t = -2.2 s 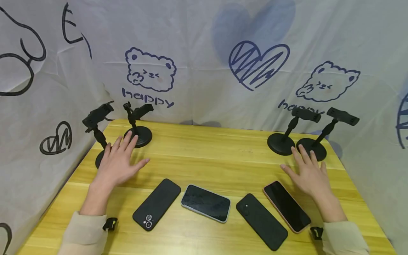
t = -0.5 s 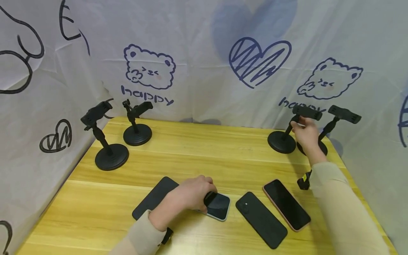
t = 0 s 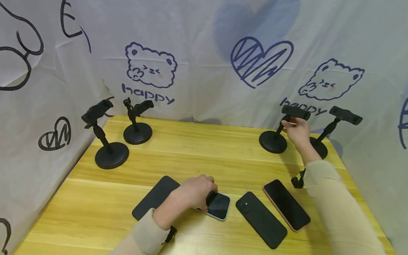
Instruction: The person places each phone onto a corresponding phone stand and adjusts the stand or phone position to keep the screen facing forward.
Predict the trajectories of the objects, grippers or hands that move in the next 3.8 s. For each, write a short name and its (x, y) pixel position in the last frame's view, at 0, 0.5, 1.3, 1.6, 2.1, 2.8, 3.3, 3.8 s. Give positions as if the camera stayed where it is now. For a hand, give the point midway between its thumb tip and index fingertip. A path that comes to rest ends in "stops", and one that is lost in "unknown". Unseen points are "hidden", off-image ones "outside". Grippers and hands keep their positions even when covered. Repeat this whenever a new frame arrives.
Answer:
black phone stand: (280, 127) (259, 125) (234, 125) stops
left hand: (210, 199) (209, 200) (210, 200) (210, 200) (220, 168) (225, 108) (230, 107) (230, 108)
right hand: (279, 119) (257, 118) (232, 118) stops

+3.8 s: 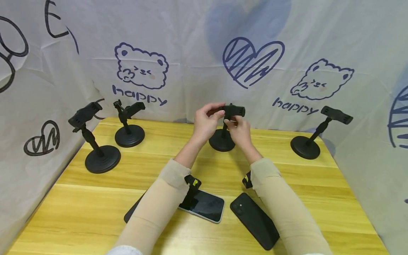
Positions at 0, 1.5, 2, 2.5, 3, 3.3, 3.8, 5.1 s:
phone in pink case: (276, 206) (276, 206) (276, 206) (279, 205) (278, 202) (278, 202) (273, 198) (243, 137)
right hand: (224, 118) (245, 136) (256, 160) (264, 183) (267, 192) (267, 191) (264, 188) (237, 137)

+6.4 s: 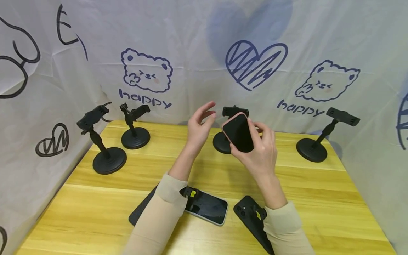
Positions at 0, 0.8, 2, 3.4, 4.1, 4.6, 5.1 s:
phone in pink case: (239, 132) (233, 135) (229, 138) (225, 142) (236, 130) stops
left hand: (213, 109) (218, 128) (215, 130) (214, 133) (218, 137) stops
right hand: (236, 132) (231, 134) (233, 131) (233, 137) (243, 130) stops

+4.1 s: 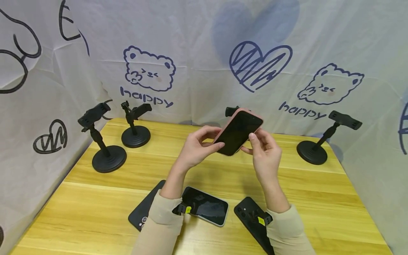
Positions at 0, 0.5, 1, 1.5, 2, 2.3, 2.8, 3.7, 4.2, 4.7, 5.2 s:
black phone stand: (231, 112) (231, 112) (231, 112) (231, 112) (231, 112) (231, 112) (231, 112) (227, 131) stops
phone in pink case: (238, 132) (240, 130) (240, 129) (240, 131) (244, 131) (246, 126) (255, 108) (251, 84) (249, 87) stops
left hand: (220, 138) (220, 142) (219, 139) (220, 140) (223, 139) (222, 132) (213, 110) (225, 111) stops
right hand: (246, 132) (249, 132) (247, 131) (239, 136) (244, 134) (247, 129) (254, 113) (250, 89) (248, 92) (250, 93) (248, 96)

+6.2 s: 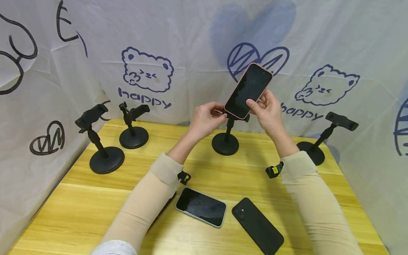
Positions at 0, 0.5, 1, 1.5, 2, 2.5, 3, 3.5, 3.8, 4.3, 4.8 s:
phone in pink case: (249, 91) (247, 92) (245, 93) (240, 94) (241, 93) (241, 93) (241, 93) stops
right hand: (246, 98) (245, 98) (243, 98) (239, 99) (242, 89) (244, 83) (243, 84) (244, 85) stops

